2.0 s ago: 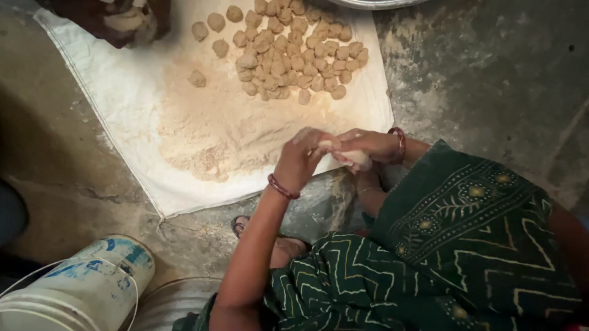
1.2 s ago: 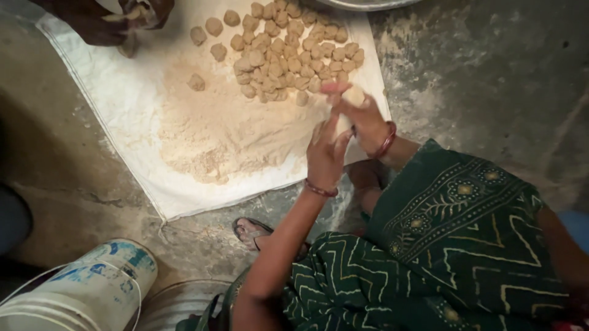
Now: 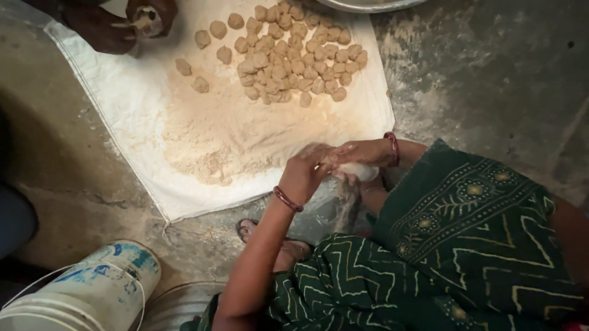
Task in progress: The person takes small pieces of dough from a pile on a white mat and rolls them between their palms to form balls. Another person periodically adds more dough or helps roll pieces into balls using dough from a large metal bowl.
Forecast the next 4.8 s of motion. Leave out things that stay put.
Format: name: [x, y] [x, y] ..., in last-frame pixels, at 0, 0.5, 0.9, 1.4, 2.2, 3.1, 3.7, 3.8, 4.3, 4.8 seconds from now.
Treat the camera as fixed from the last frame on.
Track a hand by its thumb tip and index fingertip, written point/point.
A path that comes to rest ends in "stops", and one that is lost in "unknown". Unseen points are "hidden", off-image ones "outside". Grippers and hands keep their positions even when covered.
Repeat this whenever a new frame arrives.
small dough roll: [357, 170] [358, 155] [356, 131] [354, 136] [356, 169] [357, 132] [341, 167] [344, 171] [352, 168] [352, 149]
left hand: [333, 165]/[334, 150] [329, 139]/[333, 130] [339, 131]/[337, 109] [340, 139]/[332, 109] [334, 162]/[336, 151] [353, 147]/[352, 127] [326, 172]/[333, 143] [329, 174]/[339, 152] [331, 162]/[334, 153] [326, 116]/[327, 102]
right hand: [333, 159]/[329, 171] [343, 137]/[348, 151] [362, 91]/[344, 90] [345, 116]/[344, 136] [336, 156]/[337, 171] [355, 100]/[345, 113] [331, 155]/[325, 175] [331, 163]/[322, 175] [340, 157]/[341, 170] [341, 152]/[327, 134]

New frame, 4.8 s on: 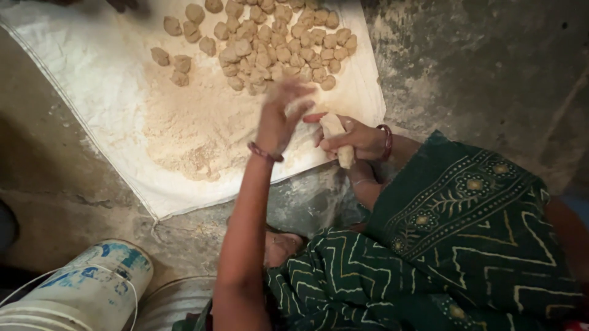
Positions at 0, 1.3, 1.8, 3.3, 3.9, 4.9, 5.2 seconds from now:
small dough roll: [337, 138] [336, 162] [340, 146] [327, 163] [333, 132] [330, 156] [340, 129]
left hand: [309, 105]/[309, 90] [316, 161]/[316, 148] [280, 112]/[273, 98] [314, 165]/[317, 151] [308, 127]/[308, 97] [313, 154]/[315, 144] [285, 103]/[275, 85]
right hand: [326, 142]/[310, 123] [320, 155]/[316, 166] [327, 135]/[323, 151] [318, 161]/[315, 171] [329, 108]/[302, 125] [326, 146]/[315, 156] [335, 120]/[319, 135]

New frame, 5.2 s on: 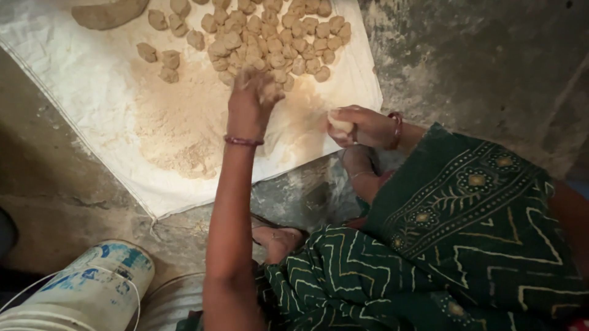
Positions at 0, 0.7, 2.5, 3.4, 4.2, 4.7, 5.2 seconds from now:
small dough roll: [341, 123] [321, 144] hidden hidden hidden hidden hidden
left hand: [283, 98]/[273, 80] [319, 149]/[318, 132] [338, 101]/[337, 88] [332, 105]/[329, 89] [311, 79]/[316, 71] [321, 93]/[329, 92] [269, 98]/[288, 103]
right hand: [335, 114]/[320, 130] [320, 143]/[312, 152] outside outside [330, 98]/[316, 100] outside [383, 45]/[409, 33]

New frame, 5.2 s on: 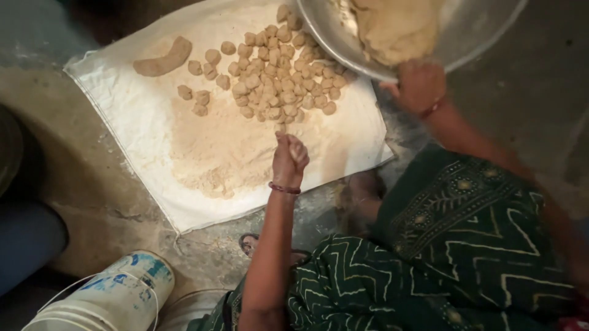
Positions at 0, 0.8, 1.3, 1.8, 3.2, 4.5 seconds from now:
large metal bowl: [410, 23] [451, 39] [451, 39] [451, 39] [456, 35] [431, 47]
large dough mass: [398, 26] [420, 36] [420, 36] [420, 36] [431, 40] [439, 38]
left hand: [278, 134]/[295, 139] [323, 136]/[325, 122] [319, 129]/[320, 112] [321, 135]/[322, 119] [370, 109]/[366, 81] [382, 146]/[379, 134]
right hand: [381, 85]/[405, 75] [385, 74]/[375, 69] [363, 127]/[361, 121] [330, 139]/[325, 127] [377, 117]/[372, 99] [371, 57]/[372, 10]

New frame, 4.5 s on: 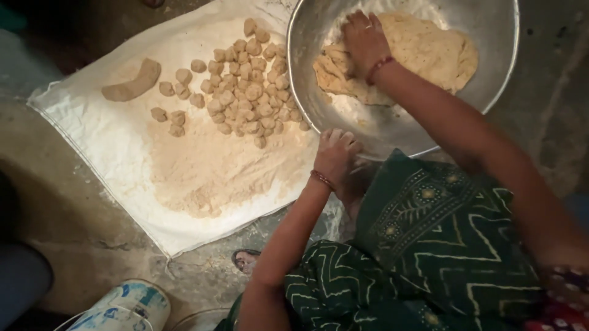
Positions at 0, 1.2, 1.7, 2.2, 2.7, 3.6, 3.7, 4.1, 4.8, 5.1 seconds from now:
large metal bowl: [403, 66] [402, 58] [404, 50] [405, 68] stops
fist-sized dough lump: hidden [330, 74] [334, 53] [343, 57] [354, 89] [278, 173] [280, 181] [271, 173] [284, 180] [278, 180]
left hand: [363, 159]/[360, 148] [364, 158]/[360, 149] [364, 149]/[362, 141] [359, 107]/[373, 75] [351, 100]/[350, 76] [286, 177]/[286, 165] [281, 183]/[286, 173] [274, 184]/[277, 167] [293, 180]/[290, 162] [296, 180]/[285, 161]
right hand: [348, 74]/[347, 30] [347, 65]/[346, 52] [340, 68]/[347, 39] [355, 67]/[360, 53] [360, 103]/[356, 70] [373, 29]/[364, 17] [353, 61]/[345, 60] [323, 141]/[327, 141] [312, 155]/[321, 155] [318, 150]/[306, 146]

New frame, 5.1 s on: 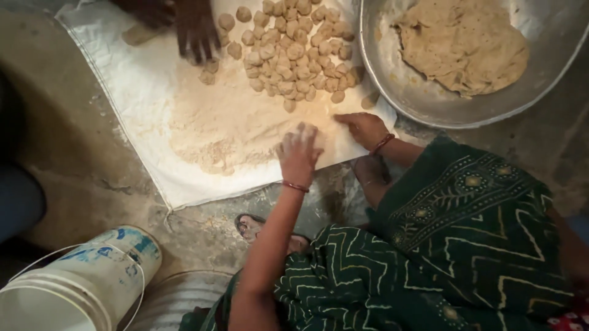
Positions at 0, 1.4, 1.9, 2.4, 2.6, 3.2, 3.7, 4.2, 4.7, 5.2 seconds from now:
fist-sized dough lump: [304, 147] [298, 119] [317, 119] [328, 126] [332, 122] [338, 144] [320, 137] [337, 140] [331, 166] [330, 160]
left hand: [321, 150]/[315, 128] [266, 90]/[239, 82] [325, 115]/[323, 110] [350, 143]/[319, 86] [352, 117]/[324, 80] [363, 157]/[340, 95] [334, 123]/[331, 98] [349, 143]/[343, 117] [351, 151]/[346, 115] [337, 150]/[333, 136]
right hand: [349, 124]/[336, 118] [310, 109]/[294, 110] [326, 109]/[314, 81] [327, 146]/[309, 133] [316, 149]/[313, 129] [327, 177]/[310, 150] [333, 181]/[329, 164] [322, 157]/[318, 137] [322, 179]/[312, 160] [333, 183]/[312, 171]

